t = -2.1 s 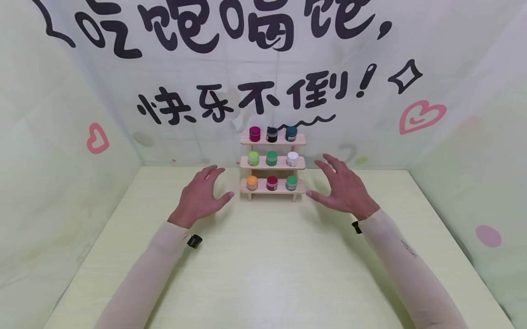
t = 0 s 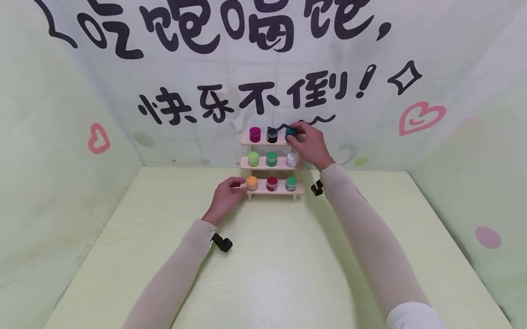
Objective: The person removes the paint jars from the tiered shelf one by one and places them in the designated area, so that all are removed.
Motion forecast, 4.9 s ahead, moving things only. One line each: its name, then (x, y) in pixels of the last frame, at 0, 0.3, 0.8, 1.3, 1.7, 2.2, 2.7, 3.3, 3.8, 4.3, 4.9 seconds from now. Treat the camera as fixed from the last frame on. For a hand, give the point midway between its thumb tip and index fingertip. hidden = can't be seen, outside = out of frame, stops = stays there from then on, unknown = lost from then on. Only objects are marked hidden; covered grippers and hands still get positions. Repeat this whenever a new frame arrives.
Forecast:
dark teal paint jar: (291, 133) (291, 134) (298, 137) (308, 146) (316, 158) (322, 171) (322, 188) (325, 195) stops
right hand: (290, 132) (291, 132) (298, 134) (308, 143) (318, 155) (323, 171) (323, 187) (325, 195) (323, 196) (324, 187) (317, 172)

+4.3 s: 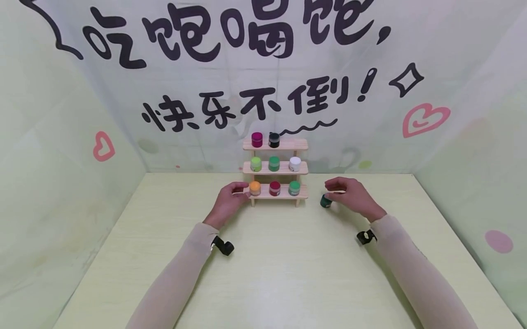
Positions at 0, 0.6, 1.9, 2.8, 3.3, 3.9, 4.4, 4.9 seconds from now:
black paint jar: (274, 140) (274, 140) (274, 140) (273, 139) (284, 143) (298, 152) (312, 164) (322, 172)
right hand: (327, 190) (319, 175) (287, 139) (273, 139) (284, 142) (299, 150) (312, 162) (323, 171)

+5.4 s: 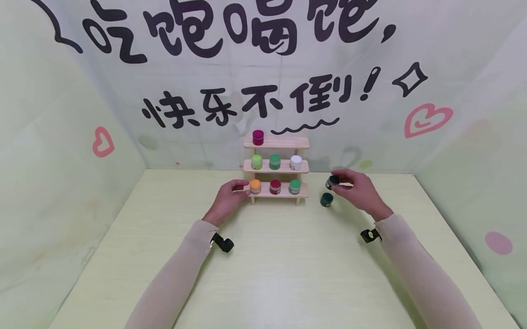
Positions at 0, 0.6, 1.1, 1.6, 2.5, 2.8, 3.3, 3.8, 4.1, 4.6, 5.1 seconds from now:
black paint jar: (332, 182) (339, 192) (344, 198) stops
right hand: (334, 180) (340, 191) (345, 197) (346, 201) (346, 193) (346, 188) (342, 179) (334, 171) (327, 165) (312, 155) (296, 149)

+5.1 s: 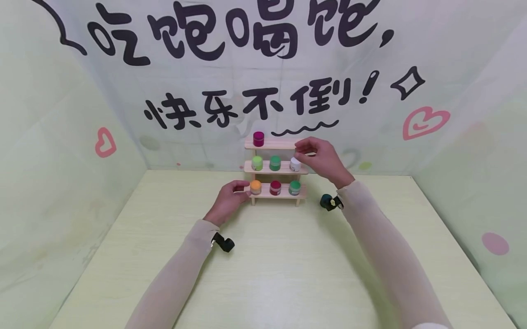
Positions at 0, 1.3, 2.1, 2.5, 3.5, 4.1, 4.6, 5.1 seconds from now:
magenta paint jar: (259, 139) (258, 138) (267, 137) (282, 141) (312, 162) (327, 175) (339, 181) (352, 189)
right hand: (296, 150) (257, 136) (266, 135) (281, 138) (312, 160) (328, 173) (340, 180) (354, 187)

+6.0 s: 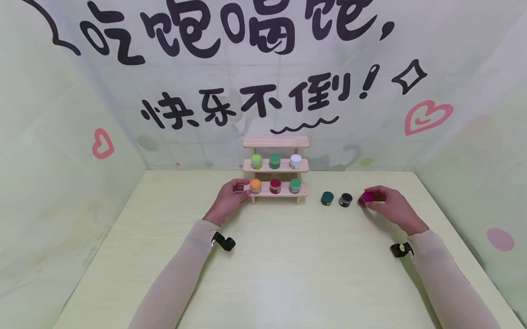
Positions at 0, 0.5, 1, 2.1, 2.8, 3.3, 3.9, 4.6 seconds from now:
white paint jar: (296, 162) (296, 162) (296, 162) (296, 162) (296, 162) (296, 162) (295, 162) (305, 167)
right hand: (368, 198) (366, 200) (369, 192) (345, 177) (318, 165) (300, 159) (295, 161) (305, 166)

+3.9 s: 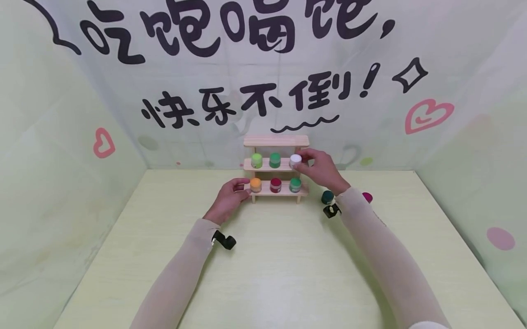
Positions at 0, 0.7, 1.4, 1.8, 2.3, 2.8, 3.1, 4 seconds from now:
white paint jar: (296, 161) (305, 166) (318, 178) (321, 188) (325, 197) (328, 210) (330, 211) (331, 213)
right hand: (295, 160) (305, 165) (318, 177) (320, 188) (325, 197) (328, 211) (331, 214) (339, 207)

